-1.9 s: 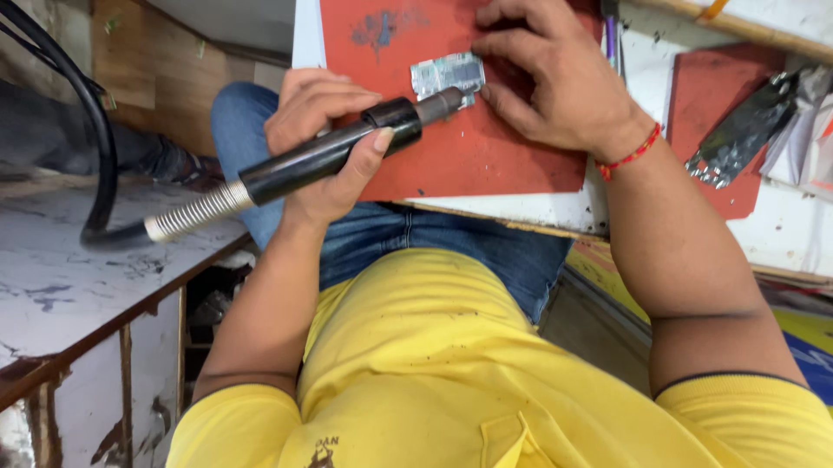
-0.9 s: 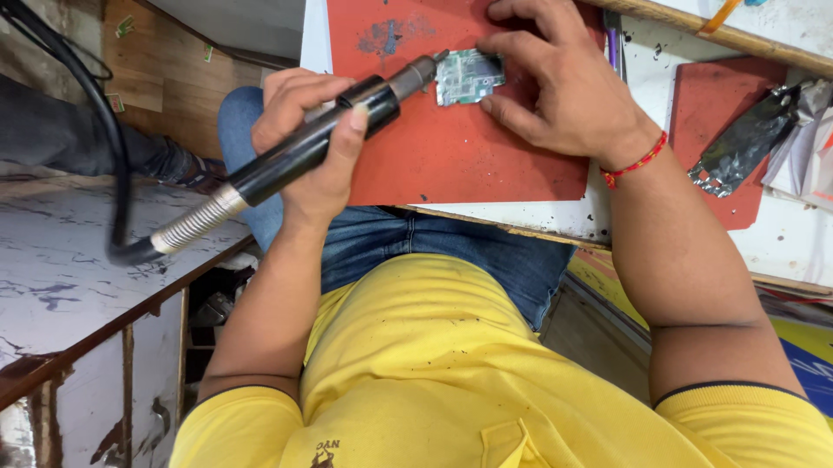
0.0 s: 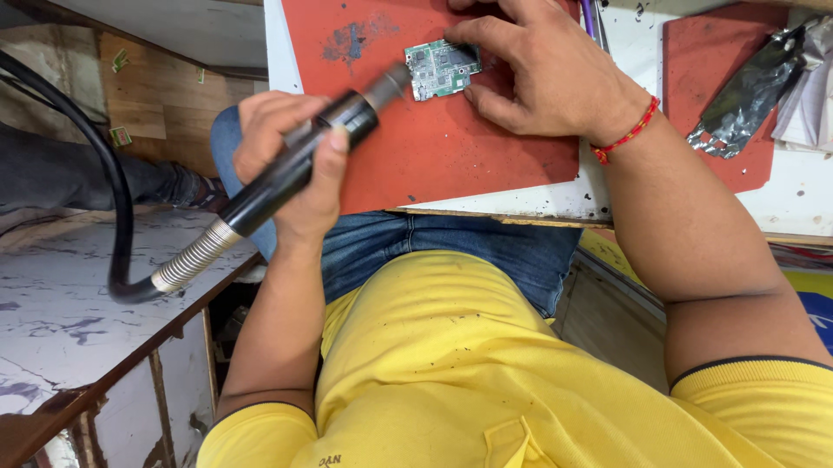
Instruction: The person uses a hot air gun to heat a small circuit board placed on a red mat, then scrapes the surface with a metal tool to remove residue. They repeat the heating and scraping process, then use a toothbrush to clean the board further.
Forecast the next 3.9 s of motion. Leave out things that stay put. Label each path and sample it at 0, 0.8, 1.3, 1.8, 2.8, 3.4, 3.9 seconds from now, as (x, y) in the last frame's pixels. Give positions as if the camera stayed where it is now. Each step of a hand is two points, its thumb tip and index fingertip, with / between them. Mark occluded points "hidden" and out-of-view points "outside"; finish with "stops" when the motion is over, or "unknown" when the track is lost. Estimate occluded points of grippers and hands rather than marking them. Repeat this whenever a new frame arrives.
black hot air gun: (297, 166) (299, 160) (312, 173) (306, 160) (283, 149) (305, 172) (306, 163)
small green circuit board: (441, 68) (433, 70) (424, 75) (424, 80) (446, 56) (444, 65) (440, 78)
left hand: (345, 129)/(319, 107) (357, 141)/(337, 111) (375, 152)/(352, 116) (369, 132)/(339, 105) (343, 120)/(318, 92) (360, 147)/(336, 120) (361, 133)/(333, 110)
right hand: (485, 87)/(459, 36) (472, 92)/(457, 30) (479, 80)/(460, 39) (472, 93)/(461, 49) (474, 82)/(464, 31) (479, 93)/(463, 40) (469, 103)/(462, 41)

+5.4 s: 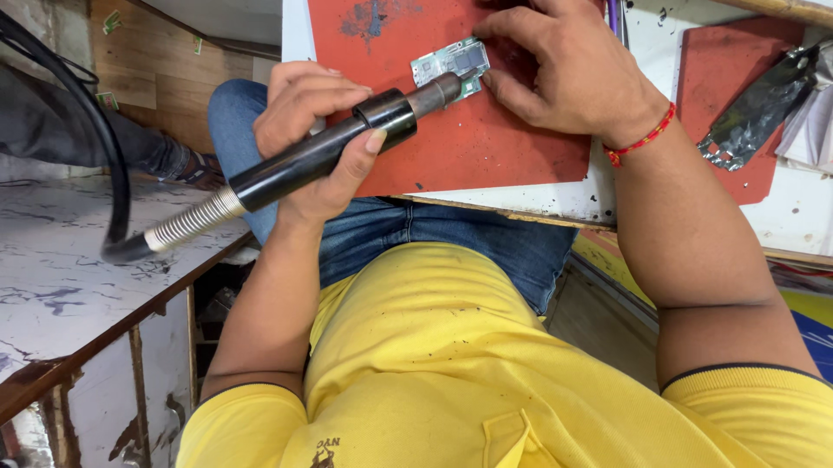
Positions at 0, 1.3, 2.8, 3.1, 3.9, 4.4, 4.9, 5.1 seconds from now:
black hot air gun: (319, 153) (319, 158) outside outside outside hidden hidden hidden
small green circuit board: (449, 65) (474, 54) (467, 97) (498, 57) (482, 86) (470, 82) stops
purple and teal toothbrush: (613, 21) (613, 21) (613, 21) (613, 21) (601, 62) (520, 114) (504, 71) (503, 70)
left hand: (386, 136)/(364, 105) (381, 137)/(362, 109) outside (459, 65)/(442, 6) (467, 120)/(444, 79) (464, 120)/(439, 83) (463, 112)/(442, 79) (464, 116)/(445, 79)
right hand: (493, 76)/(489, 39) (497, 83)/(492, 28) (478, 126)/(497, 45) (673, 25)/(675, 24) (585, 69)/(601, 62) (527, 130)/(514, 91) (525, 138)/(496, 84) (531, 138)/(500, 87)

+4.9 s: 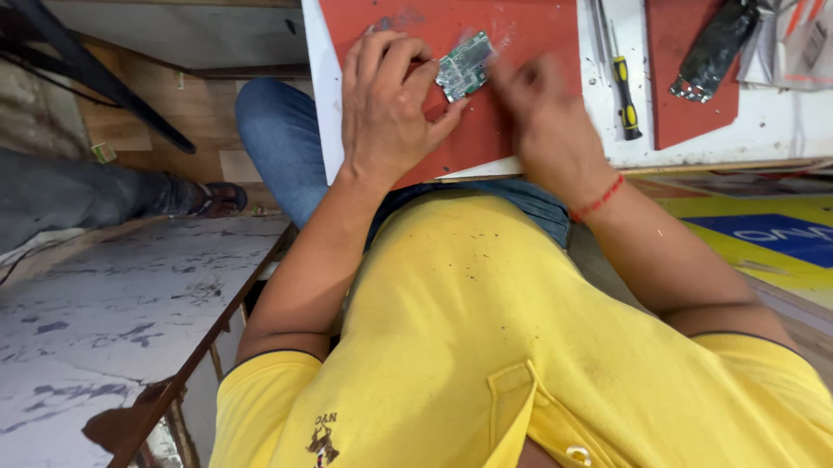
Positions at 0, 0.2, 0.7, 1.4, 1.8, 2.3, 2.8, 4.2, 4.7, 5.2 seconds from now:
small green circuit board: (465, 66) (466, 66) (477, 65) (483, 63) (470, 61) (477, 65) stops
purple and teal toothbrush: (497, 55) (496, 54) (478, 98) (483, 74) (479, 92) (470, 89) (492, 64) (487, 61) (506, 26) (485, 47)
left hand: (461, 101)/(438, 71) (463, 105)/(441, 71) (467, 105)/(443, 74) (470, 101)/(443, 68) (462, 106)/(436, 71) (464, 100)/(440, 50) (463, 106)/(434, 73) (467, 105)/(445, 67) stops
right hand: (525, 119)/(490, 69) (530, 119)/(495, 72) (524, 122)/(487, 74) (531, 101)/(498, 54) (525, 125)/(478, 74) (528, 120)/(491, 72) (536, 113)/(502, 57) (531, 112)/(500, 65) (537, 94)/(502, 45) (532, 105)/(498, 55)

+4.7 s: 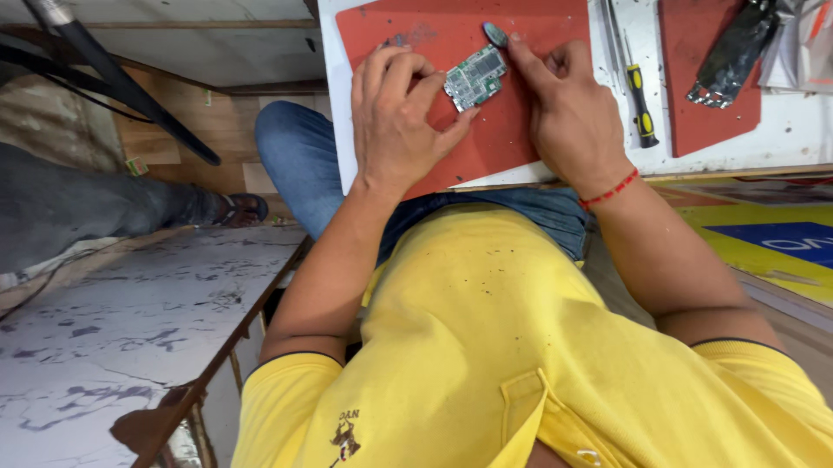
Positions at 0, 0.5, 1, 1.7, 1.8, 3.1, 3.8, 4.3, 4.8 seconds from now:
small green circuit board: (474, 78) (473, 76) (482, 75) (481, 82) (474, 86) (467, 88) (459, 81) (457, 100) (460, 88)
purple and teal toothbrush: (504, 42) (484, 61) (483, 108) (469, 105) (488, 61) (493, 67) (483, 59) (468, 98) (457, 104)
left hand: (467, 115)/(443, 84) (469, 115)/(444, 86) (475, 119)/(445, 68) (463, 116)/(448, 80) (463, 118)/(445, 80) (458, 117)/(429, 69) (458, 117)/(423, 90) (454, 141)/(426, 105) (451, 135)/(425, 97)
right hand: (536, 106)/(499, 59) (531, 117)/(496, 69) (530, 136)/(484, 91) (530, 118)/(489, 85) (537, 114)/(495, 79) (528, 138)/(492, 90) (523, 119)/(484, 82) (516, 146)/(479, 98) (518, 139)/(475, 92)

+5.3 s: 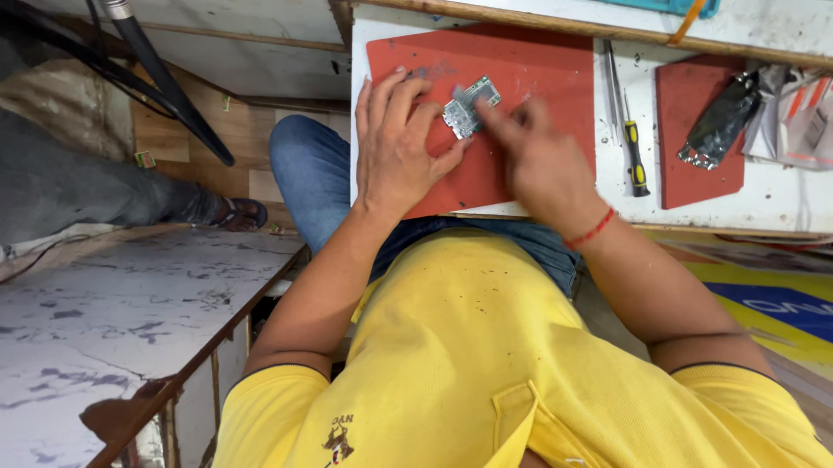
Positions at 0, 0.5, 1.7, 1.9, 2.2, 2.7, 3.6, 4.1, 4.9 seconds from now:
purple and teal toothbrush: (472, 101) (489, 95) (464, 118) (462, 118) (477, 109) (478, 75) (484, 71) (463, 94) (467, 106)
left hand: (459, 143)/(436, 111) (453, 145)/(433, 115) (453, 142)/(433, 111) (456, 142)/(436, 99) (459, 145)/(435, 93) (462, 138)/(436, 99) (462, 133)/(441, 105) (461, 133)/(439, 98) (463, 130)/(438, 87)
right hand: (517, 146)/(480, 101) (523, 152)/(489, 105) (512, 154)/(474, 112) (513, 151)/(477, 110) (514, 161)/(478, 119) (519, 131)/(486, 90) (518, 127)/(491, 82) (518, 134)/(483, 91) (518, 143)/(482, 101)

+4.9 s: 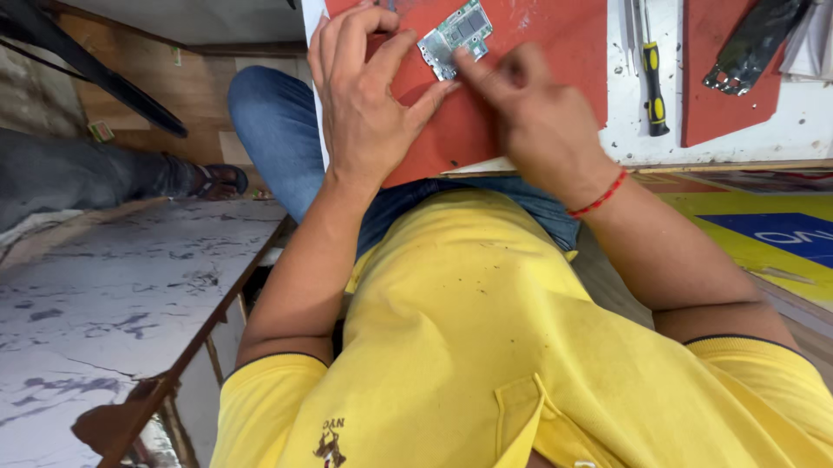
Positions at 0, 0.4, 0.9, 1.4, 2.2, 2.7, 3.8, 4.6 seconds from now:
purple and teal toothbrush: (452, 55) (448, 57) (447, 56) (457, 49) outside (457, 39) (450, 63) (473, 45)
left hand: (449, 84)/(415, 33) (441, 93)/(416, 49) (442, 87)/(417, 52) (442, 90)/(413, 56) (442, 86)/(409, 54) (438, 88)/(406, 40) (444, 86)/(415, 45) (432, 89)/(416, 50)
right hand: (512, 96)/(469, 47) (516, 99)/(469, 45) (510, 89)/(466, 41) (504, 86)/(461, 34) (510, 74)/(472, 25) (505, 86)/(467, 40) (519, 106)/(472, 52) (528, 99)/(485, 55)

